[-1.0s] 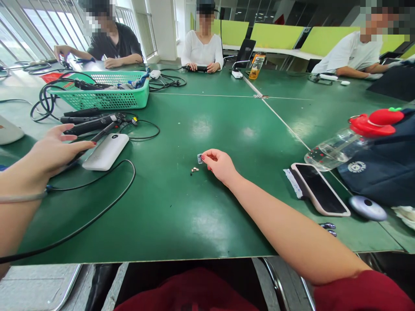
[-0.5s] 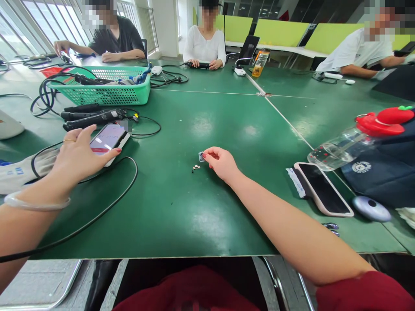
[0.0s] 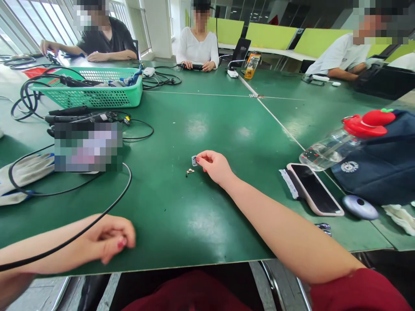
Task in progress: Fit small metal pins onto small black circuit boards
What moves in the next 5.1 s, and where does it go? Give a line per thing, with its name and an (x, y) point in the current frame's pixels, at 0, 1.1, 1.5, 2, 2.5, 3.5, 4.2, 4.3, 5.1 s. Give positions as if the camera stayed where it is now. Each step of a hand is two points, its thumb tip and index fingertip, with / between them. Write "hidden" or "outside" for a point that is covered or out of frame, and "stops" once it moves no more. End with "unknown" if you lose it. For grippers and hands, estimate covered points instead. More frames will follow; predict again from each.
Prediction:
small black circuit board: (195, 161) (181, 164) (184, 165) (185, 165) (188, 170) (187, 170) (183, 163) stops
left hand: (127, 240)/(132, 239) (185, 167)/(189, 161) (185, 169)/(190, 161) (186, 170)/(191, 160) (190, 174)/(190, 166) (192, 175)/(191, 167) (185, 168)/(185, 160) (185, 168)/(185, 161) (189, 172)/(188, 165)
right hand: (195, 158)/(196, 162) (191, 171)/(190, 171) (198, 171)/(198, 174) (201, 169)/(200, 171) (196, 167)/(195, 170) (192, 169)/(187, 172) (186, 177)/(189, 177) (188, 175)/(189, 177) (190, 165)/(189, 166)

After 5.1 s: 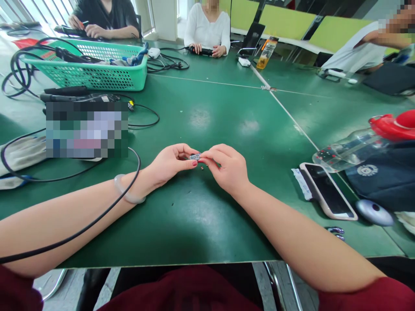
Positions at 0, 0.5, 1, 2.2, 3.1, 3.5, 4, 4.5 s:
small metal pin: (202, 168) (201, 166) (207, 165) hidden (212, 161) (212, 162) hidden hidden
right hand: (201, 157)/(198, 158) (202, 166)/(204, 169) (207, 158)/(207, 163) (209, 165)/(211, 167) (216, 161)/(215, 164) (216, 160)/(216, 163) (204, 161)/(203, 165) (202, 161)/(202, 158)

